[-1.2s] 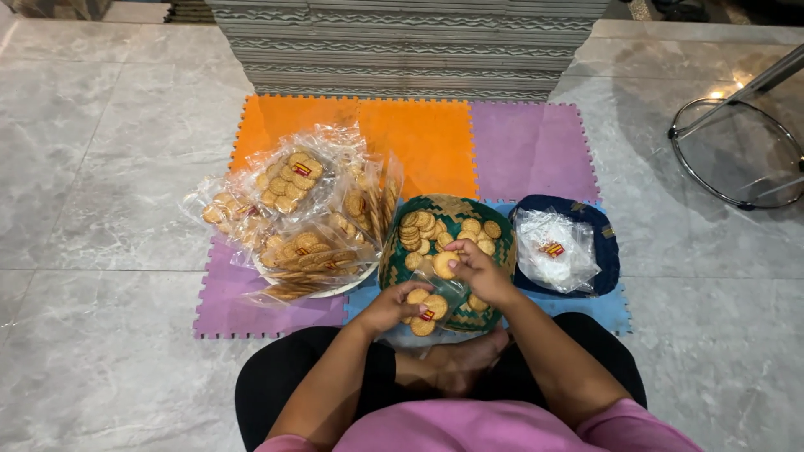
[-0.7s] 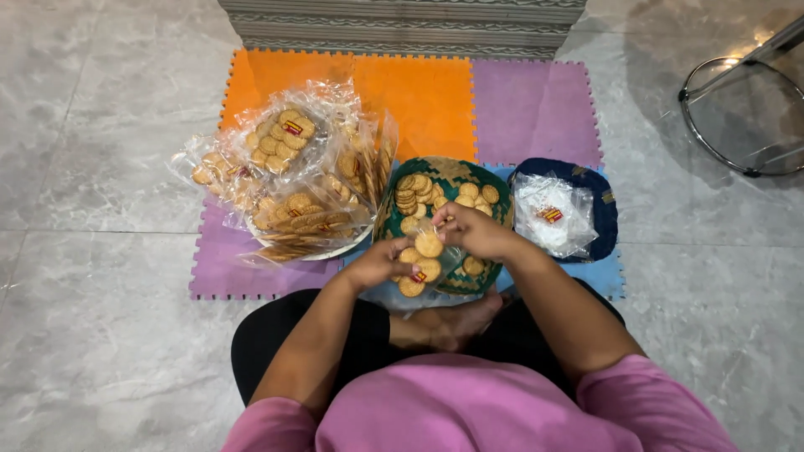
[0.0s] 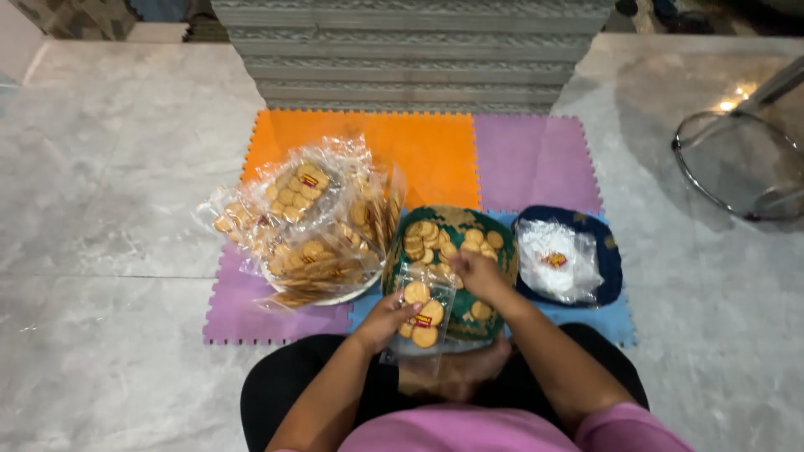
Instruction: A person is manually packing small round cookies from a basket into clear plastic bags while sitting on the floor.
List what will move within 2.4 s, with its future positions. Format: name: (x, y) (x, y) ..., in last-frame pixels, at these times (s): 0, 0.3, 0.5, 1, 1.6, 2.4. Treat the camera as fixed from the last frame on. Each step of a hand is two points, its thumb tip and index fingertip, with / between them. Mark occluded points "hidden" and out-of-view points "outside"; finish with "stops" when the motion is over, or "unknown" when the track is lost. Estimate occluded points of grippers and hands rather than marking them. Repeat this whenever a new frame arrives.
small round cookie: (481, 310) (475, 306) (472, 303) (464, 297) (466, 243) (456, 284)
right hand: (453, 268)/(454, 267) (474, 301)/(472, 290) (473, 303)/(472, 294) (469, 298)/(464, 289) (471, 242)/(474, 224) (455, 271)/(450, 272)

